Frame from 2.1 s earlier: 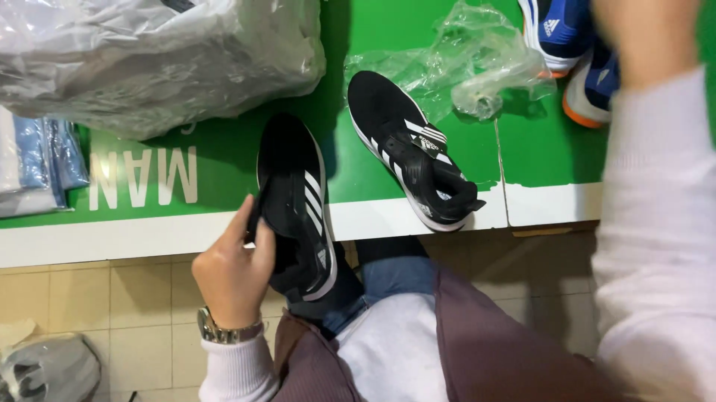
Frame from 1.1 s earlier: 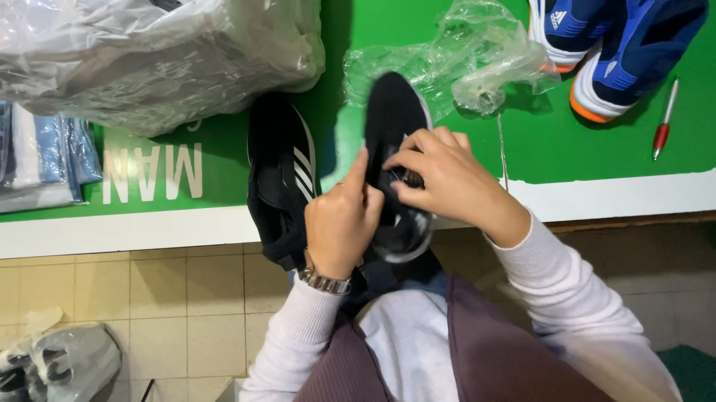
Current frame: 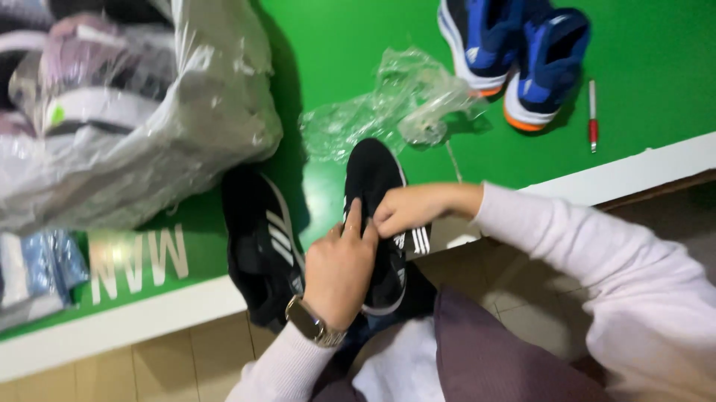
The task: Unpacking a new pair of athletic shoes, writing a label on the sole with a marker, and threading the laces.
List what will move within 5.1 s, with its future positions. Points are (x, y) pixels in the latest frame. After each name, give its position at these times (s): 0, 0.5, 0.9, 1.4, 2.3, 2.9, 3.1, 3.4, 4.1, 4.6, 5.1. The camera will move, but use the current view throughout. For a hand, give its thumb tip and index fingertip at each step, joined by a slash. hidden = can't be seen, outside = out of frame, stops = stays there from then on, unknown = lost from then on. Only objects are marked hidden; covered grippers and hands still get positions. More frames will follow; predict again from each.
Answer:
black sneaker with white stripes: (260, 246) (260, 246) (260, 246) (260, 246) (260, 246) (260, 246) (260, 246) (260, 246) (251, 255) (265, 232) (270, 227)
black sneaker with white stripes: (376, 221) (370, 227) (366, 222) (356, 216) (364, 204) (376, 178) (378, 177) (356, 211) (322, 219) stops
black Adidas hang tag: (414, 239) (427, 256) (483, 186) stops
left hand: (361, 243)/(364, 223) (355, 246)/(357, 229) (350, 250)/(332, 202) (345, 243)/(341, 207) (360, 209)/(350, 209) (381, 192)/(376, 190) (381, 183)/(375, 185) (364, 217)/(356, 187) (242, 285)/(213, 242) (259, 258)/(257, 234) (247, 243)/(240, 225)
right hand: (385, 237)/(393, 237) (401, 227)/(403, 236) (499, 164)/(512, 152) (377, 236)/(362, 182) (380, 227)/(378, 211) (392, 201)/(387, 201) (393, 200)/(388, 203) (387, 241)/(384, 220) (283, 312)/(278, 294) (265, 304)/(275, 293) (291, 257)/(292, 250)

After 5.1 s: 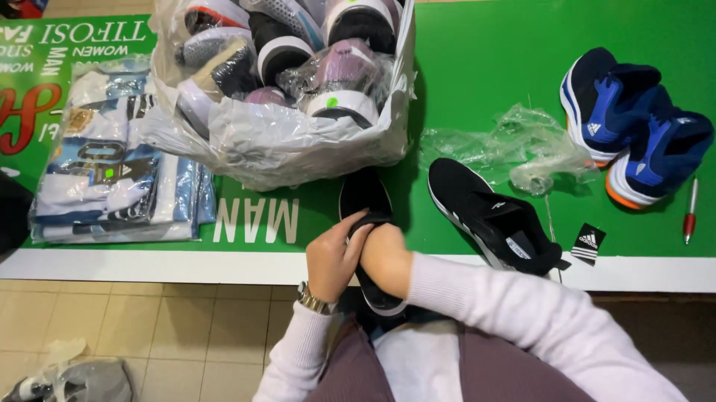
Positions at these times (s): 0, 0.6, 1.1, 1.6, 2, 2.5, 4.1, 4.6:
black sneaker with white stripes: (369, 223) (362, 238) (373, 229) (373, 235) (373, 235) (373, 235) (366, 198) (393, 205)
large white plastic bag of shoes: (282, 80) (282, 80) (282, 80) (282, 80) (282, 80) (253, 43) (292, 63) (292, 63)
black shoelace: hidden hidden hidden hidden (413, 104) (327, 140) (528, 105) (539, 134)
black shoelace: hidden hidden hidden hidden (413, 104) (327, 140) (528, 105) (568, 115)
left hand: (368, 227)/(365, 211) (342, 231)/(344, 208) (366, 228)/(358, 196) (381, 210)/(385, 201) (350, 154)/(311, 103) (277, 134)/(246, 91) (346, 203)/(334, 189) (197, 197)/(152, 88)
right hand: (373, 255)/(373, 250) (389, 244)/(381, 239) unknown

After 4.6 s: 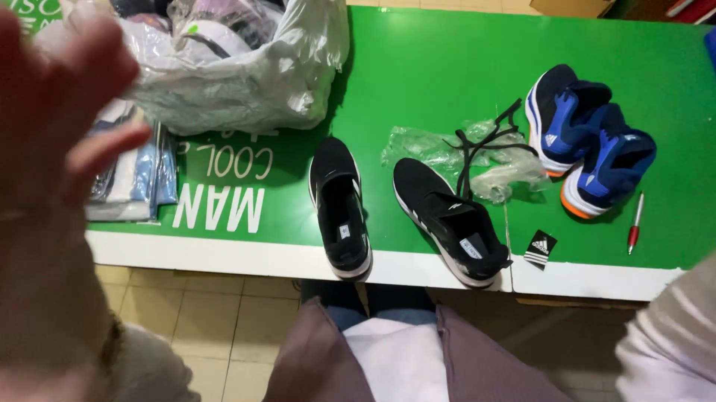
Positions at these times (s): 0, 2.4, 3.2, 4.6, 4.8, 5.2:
black shoelace: (472, 147) (472, 147) (522, 83) (359, 186) (365, 147) (301, 172)
left hand: (106, 172)/(72, 69) (338, 305)/(318, 159) (452, 138)/(454, 68) (62, 217)/(81, 203) (154, 194)/(136, 184) (333, 227)/(314, 237)
right hand: (672, 74)/(622, 27) (643, 103)/(622, 78) (490, 55)/(494, 50) unknown

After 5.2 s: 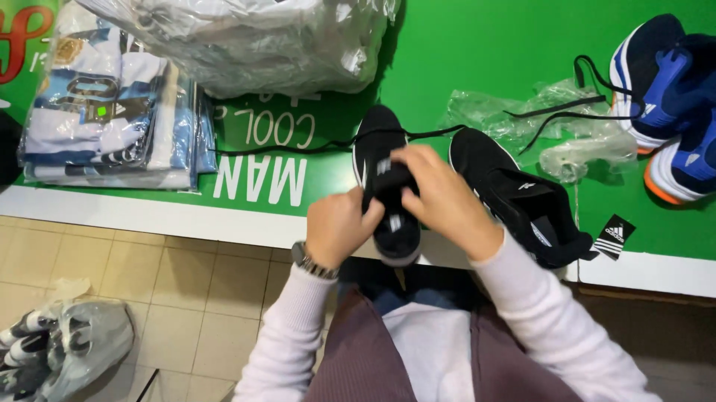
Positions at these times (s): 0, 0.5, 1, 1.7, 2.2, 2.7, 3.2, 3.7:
black sneaker with white stripes: (386, 184) (391, 200) (411, 200) stops
black shoelace: (347, 143) (347, 143) (417, 142) (417, 142) (411, 145) (412, 142) (420, 137) (409, 147)
left hand: (380, 201)/(358, 210) (381, 220)/(391, 194) (402, 221)/(402, 212) (405, 193)/(405, 188) (407, 189)/(405, 183) (407, 184)/(404, 180) (403, 177)/(394, 172) (396, 199)/(390, 189)
right hand: (400, 197)/(396, 153) (411, 221)/(405, 198) (461, 196)/(460, 174) (429, 189)/(430, 180) (422, 188)/(422, 181) (424, 186)/(422, 175) (429, 186)/(422, 155) (444, 190)/(430, 171)

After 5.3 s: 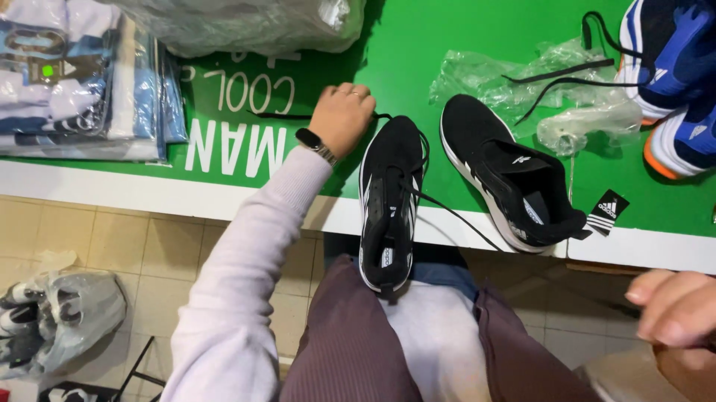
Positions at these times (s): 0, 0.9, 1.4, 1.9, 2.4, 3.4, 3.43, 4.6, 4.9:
black shoelace: (414, 184) (393, 145) (373, 148) (373, 138) (380, 156) (377, 159) (377, 159) (378, 145) (383, 138)
left hand: (368, 119)/(367, 103) (323, 127)/(337, 114) (380, 159)/(378, 129) (372, 143)/(373, 137) (364, 158)/(362, 151) (367, 158)/(363, 156) (367, 158)/(363, 156) (377, 168)/(373, 171) (368, 166)/(366, 163)
right hand: (697, 367)/(685, 354) (451, 165)/(448, 171) (376, 155)/(377, 140) (383, 140)/(380, 127) (392, 172)/(396, 166) (390, 180)/(390, 166) (390, 180)/(390, 166) (399, 183)/(403, 173) (389, 176)/(396, 167)

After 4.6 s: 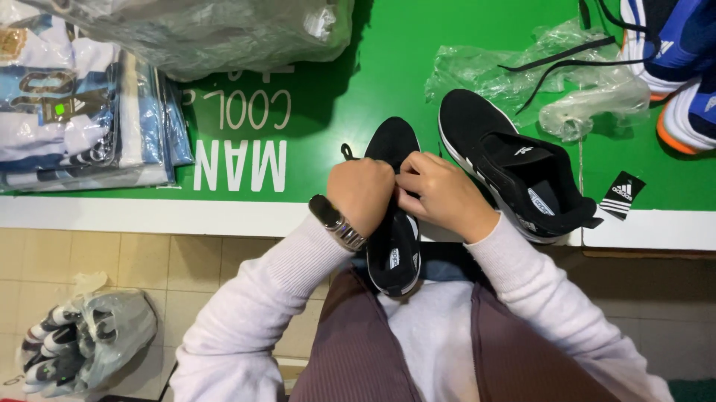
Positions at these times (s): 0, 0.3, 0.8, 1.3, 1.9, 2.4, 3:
black shoelace: (375, 160) (379, 153) (382, 150) (373, 146) (403, 166) (369, 168) (367, 162)
left hand: (377, 181)/(373, 184) (367, 180)/(365, 177) (368, 176)/(369, 173) (369, 178)/(368, 173) (374, 181)/(370, 151) (336, 203)/(360, 197) (357, 197)/(363, 181)
right hand: (397, 194)/(401, 185) (387, 188)/(393, 180) (388, 177)/(394, 171) (390, 179)/(393, 177) (471, 150)/(466, 149) (442, 170)/(444, 167) (400, 191)/(402, 182)

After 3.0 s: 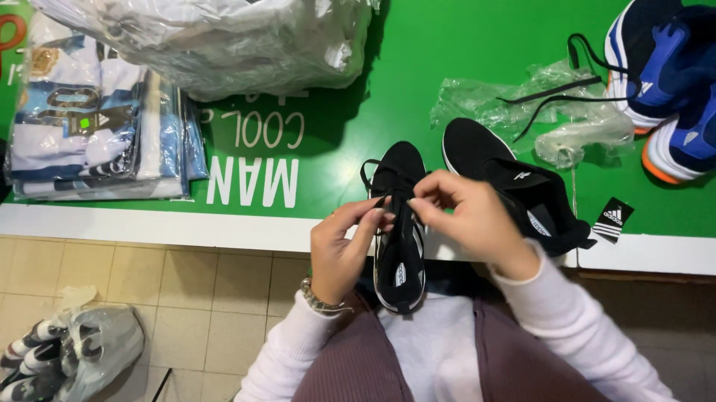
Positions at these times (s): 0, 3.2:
black sneaker with white stripes: (399, 226) (423, 237)
black shoelace: (386, 179) (496, 317)
left hand: (377, 212)/(383, 197) (406, 199)/(407, 191)
right hand: (416, 207)/(418, 199) outside

